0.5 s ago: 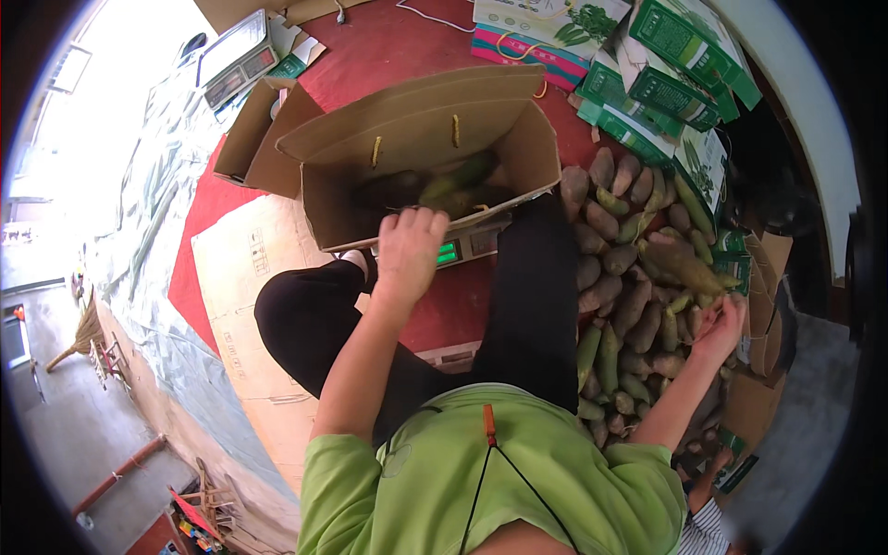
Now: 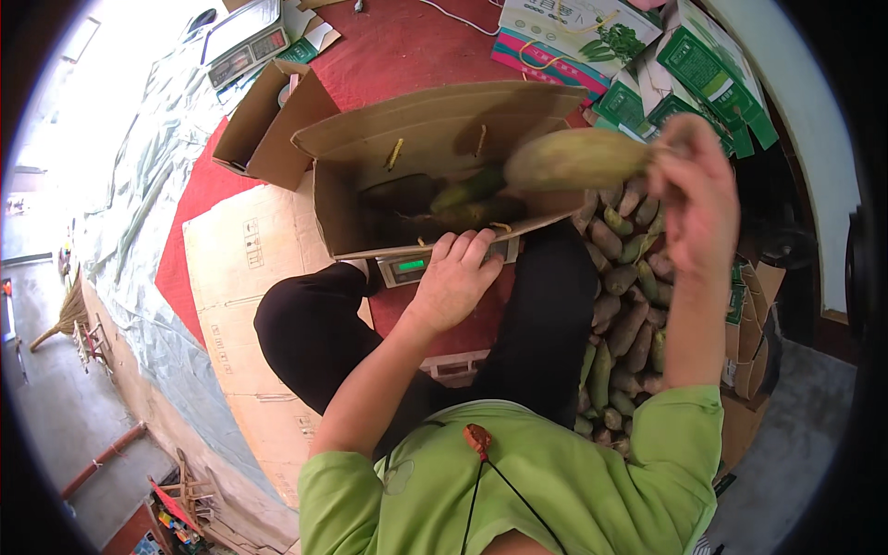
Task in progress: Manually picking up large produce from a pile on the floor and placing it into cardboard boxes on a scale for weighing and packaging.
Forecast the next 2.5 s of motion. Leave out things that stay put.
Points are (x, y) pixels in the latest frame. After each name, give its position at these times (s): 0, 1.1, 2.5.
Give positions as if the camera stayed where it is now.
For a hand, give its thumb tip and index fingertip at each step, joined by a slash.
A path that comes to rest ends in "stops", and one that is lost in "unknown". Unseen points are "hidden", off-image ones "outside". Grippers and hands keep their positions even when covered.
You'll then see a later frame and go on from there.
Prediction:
large yellow-green gourd: (576, 160) (484, 186) (484, 186)
left hand: (483, 275)/(497, 256) (471, 261)/(482, 251) (438, 259)/(447, 215)
right hand: (664, 154)/(661, 136) (613, 264)/(610, 254) (556, 378)/(580, 378)

